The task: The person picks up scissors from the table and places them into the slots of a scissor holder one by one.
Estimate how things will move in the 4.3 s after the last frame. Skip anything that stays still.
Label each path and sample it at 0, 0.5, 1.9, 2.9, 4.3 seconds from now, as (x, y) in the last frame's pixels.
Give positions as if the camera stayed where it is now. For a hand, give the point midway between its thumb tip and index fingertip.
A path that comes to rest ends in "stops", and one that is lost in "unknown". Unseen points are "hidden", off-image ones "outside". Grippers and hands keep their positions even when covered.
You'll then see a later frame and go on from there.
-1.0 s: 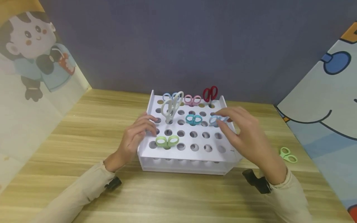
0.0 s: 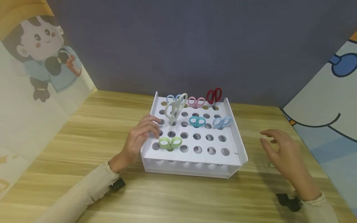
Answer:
light green scissors: (272, 165) (284, 161) (281, 158) (277, 151) (260, 112)
right hand: (265, 138) (289, 146) (291, 159) (283, 154) (270, 112)

